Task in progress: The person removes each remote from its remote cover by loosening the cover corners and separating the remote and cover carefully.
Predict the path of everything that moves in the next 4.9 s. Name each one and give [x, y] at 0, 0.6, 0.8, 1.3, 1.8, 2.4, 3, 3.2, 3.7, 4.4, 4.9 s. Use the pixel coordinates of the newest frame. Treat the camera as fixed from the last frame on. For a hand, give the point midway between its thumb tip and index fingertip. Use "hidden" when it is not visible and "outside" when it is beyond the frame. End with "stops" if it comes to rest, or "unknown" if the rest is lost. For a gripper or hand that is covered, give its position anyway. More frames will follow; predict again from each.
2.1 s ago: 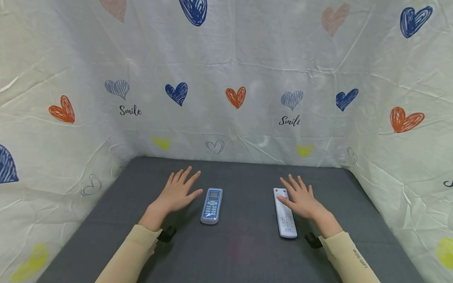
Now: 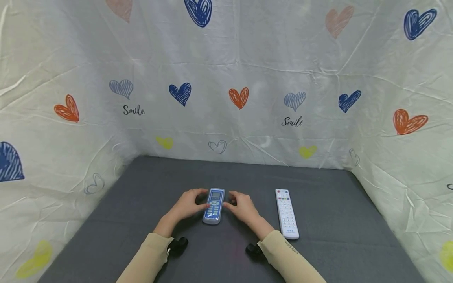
small white remote with blue face: [214, 206] [214, 206] [214, 205] [214, 206] [215, 202] [217, 196] [218, 192] [218, 191] [219, 191] [218, 194] [218, 199]
translucent silicone remote cover: [214, 207] [214, 206] [214, 206] [214, 207] [215, 203] [217, 197] [218, 193] [218, 192] [219, 192] [218, 194] [218, 199]

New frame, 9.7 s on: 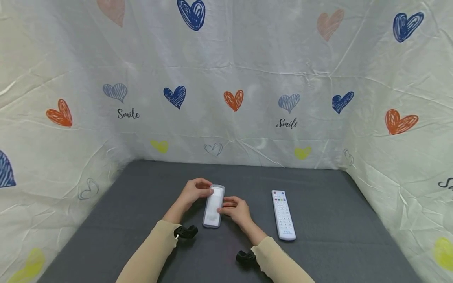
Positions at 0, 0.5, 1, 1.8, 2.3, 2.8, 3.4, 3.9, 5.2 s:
right hand: [208, 201] [208, 200] [209, 198] [208, 198] [209, 192] [210, 184] stops

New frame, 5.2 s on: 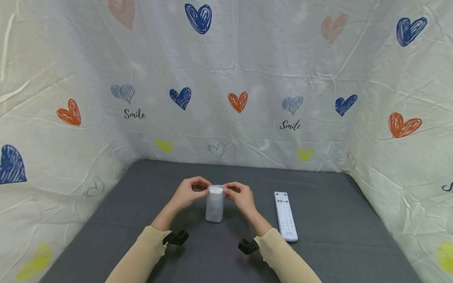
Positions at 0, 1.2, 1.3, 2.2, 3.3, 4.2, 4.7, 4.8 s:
right hand: [211, 186] [209, 187] [210, 187] [210, 185] [212, 189] [212, 194] stops

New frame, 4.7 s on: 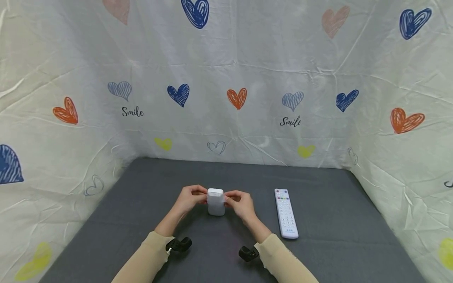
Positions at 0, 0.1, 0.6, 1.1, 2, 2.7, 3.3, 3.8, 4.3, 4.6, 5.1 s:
left hand: [196, 192] [196, 193] [196, 194] [196, 196] [197, 197] [196, 196] [196, 197] [197, 199] [197, 200] stops

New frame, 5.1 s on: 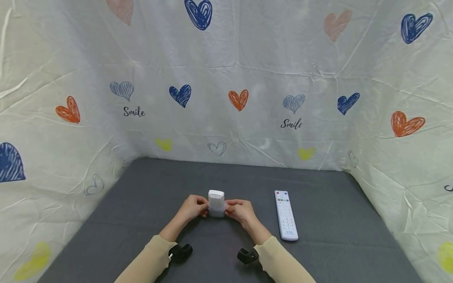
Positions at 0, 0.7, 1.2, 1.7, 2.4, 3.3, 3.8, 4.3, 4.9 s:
right hand: [212, 203] [213, 206] [213, 208] [214, 209] [213, 206] [209, 191] [210, 190] [213, 188] [217, 186]

